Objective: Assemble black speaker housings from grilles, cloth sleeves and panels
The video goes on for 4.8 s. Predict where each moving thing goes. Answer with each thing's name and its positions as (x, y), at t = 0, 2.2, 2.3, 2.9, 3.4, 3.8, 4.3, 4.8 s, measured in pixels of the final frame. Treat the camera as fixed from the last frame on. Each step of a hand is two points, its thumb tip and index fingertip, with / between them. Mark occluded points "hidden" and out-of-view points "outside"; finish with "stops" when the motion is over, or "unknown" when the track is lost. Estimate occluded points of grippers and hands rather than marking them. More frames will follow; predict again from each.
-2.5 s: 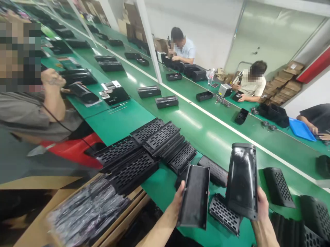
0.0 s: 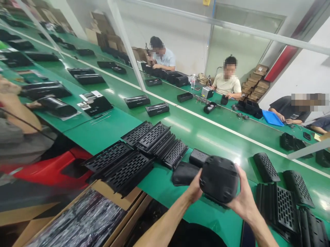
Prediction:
black speaker housing: (219, 180) (215, 195) (216, 199) (217, 201) (235, 176) (241, 160) stops
black perforated grille panel: hidden (217, 190) (218, 192) (217, 199) (235, 174) (242, 159) stops
black cloth sleeve: hidden hidden hidden (191, 172) (190, 173) (188, 174) (214, 190) (219, 195)
left hand: (201, 172)/(207, 162) (200, 189)/(197, 177) (199, 191)/(197, 177) (200, 196)/(198, 178) (193, 177)/(191, 181) (192, 180)/(192, 183) (211, 194)/(210, 197) (207, 188)/(206, 188)

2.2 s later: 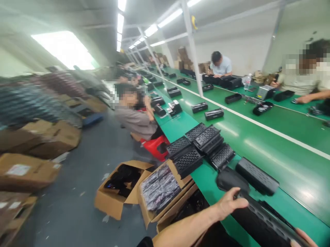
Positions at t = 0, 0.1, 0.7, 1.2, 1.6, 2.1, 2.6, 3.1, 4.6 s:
black speaker housing: (266, 225) (267, 231) (268, 234) (302, 214) (316, 194) (321, 194) (321, 194) (321, 194) (321, 180)
black perforated grille panel: (269, 220) (271, 223) (269, 231) (303, 212) (320, 193) (325, 193) (325, 193) (325, 193) (322, 177)
black perforated grille panel: (270, 224) (270, 224) (270, 224) (270, 224) (270, 224) (270, 224) (268, 226) (264, 227) (258, 209)
black cloth sleeve: hidden hidden (236, 181) (233, 181) (231, 181) (263, 216) (269, 226) (267, 226) (261, 208)
left hand: (245, 205)/(242, 189) (244, 207)/(241, 190) (244, 214)/(242, 191) (235, 186)/(233, 190) (234, 188)/(233, 192) (257, 218)/(255, 221) (252, 207)/(250, 206) (252, 208)/(246, 206) (244, 197)/(238, 194)

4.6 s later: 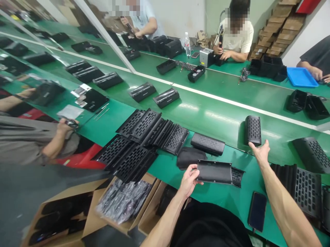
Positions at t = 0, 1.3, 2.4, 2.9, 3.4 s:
black speaker housing: (253, 130) (261, 141) stops
black perforated grille panel: (254, 128) (263, 140) stops
black perforated grille panel: (214, 172) (217, 189) (199, 199) (179, 207) (167, 196)
black cloth sleeve: (214, 172) (215, 185) (204, 192) (192, 194) (182, 188)
left hand: (200, 170)/(198, 167) (200, 184)/(196, 175) (188, 189)/(188, 179) (168, 181)/(177, 183) (174, 167)/(189, 181)
right hand: (247, 143)/(261, 140) (233, 181)/(230, 179) (225, 188)/(224, 183) (211, 182)/(211, 183) (197, 171)/(199, 175)

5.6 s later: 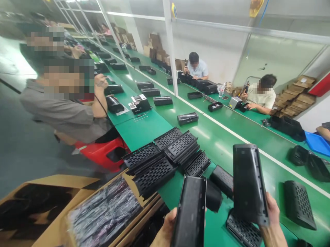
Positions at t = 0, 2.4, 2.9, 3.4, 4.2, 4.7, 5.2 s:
black speaker housing: (249, 183) outside (285, 231) (262, 238) outside outside outside
black perforated grille panel: (191, 211) outside hidden hidden (256, 235) outside outside
left hand: (181, 216)/(202, 210) outside/(283, 196) (259, 237)/(267, 200) (244, 246)/(239, 195) unknown

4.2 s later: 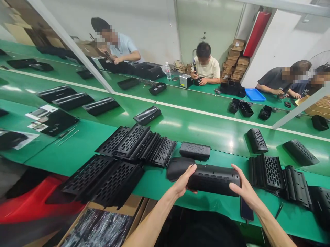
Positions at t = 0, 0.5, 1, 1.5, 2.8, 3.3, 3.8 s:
black speaker housing: (214, 180) (216, 181) (219, 178) (233, 136) hidden (243, 139) (243, 139)
black perforated grille panel: (214, 170) (215, 181) (217, 181) (234, 136) hidden (245, 140) (245, 140)
stack of black grille panels: (161, 152) (161, 152) (161, 152) (161, 152) (162, 151) (159, 154) (201, 192)
right hand: (231, 182)/(231, 165) (233, 178)/(229, 171) (237, 179)/(233, 174) (238, 137)/(238, 140) (168, 152)/(168, 153) (161, 164)/(165, 162) (227, 190)/(222, 178)

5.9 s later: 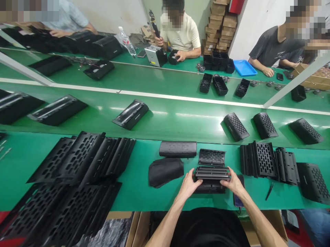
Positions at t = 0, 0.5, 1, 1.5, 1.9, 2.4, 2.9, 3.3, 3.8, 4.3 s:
black cloth sleeve: (166, 172) (166, 172) (166, 172) (166, 169) (186, 188) (210, 190) (208, 195) (202, 195) (200, 194) (198, 194)
black perforated grille panel: (210, 187) (211, 189) (211, 189) (211, 189) (211, 189) (211, 189) (208, 193) (202, 194) (200, 193) (198, 193)
left hand: (201, 179)/(194, 169) (197, 180)/(197, 180) (191, 180)/(192, 183) (173, 171)/(174, 175) (193, 194)/(193, 199) (198, 185)/(194, 181) (193, 185)/(189, 192) (187, 186)/(183, 191) (185, 187)/(184, 187) (181, 190)/(182, 185)
right hand: (221, 180)/(227, 167) (226, 178)/(228, 181) (224, 181)/(226, 182) (225, 189)/(227, 188) (192, 191)/(194, 192) (224, 182)/(225, 184) (221, 190)/(224, 184) (218, 185)/(220, 186) (217, 184)/(219, 185) (216, 184)/(218, 182)

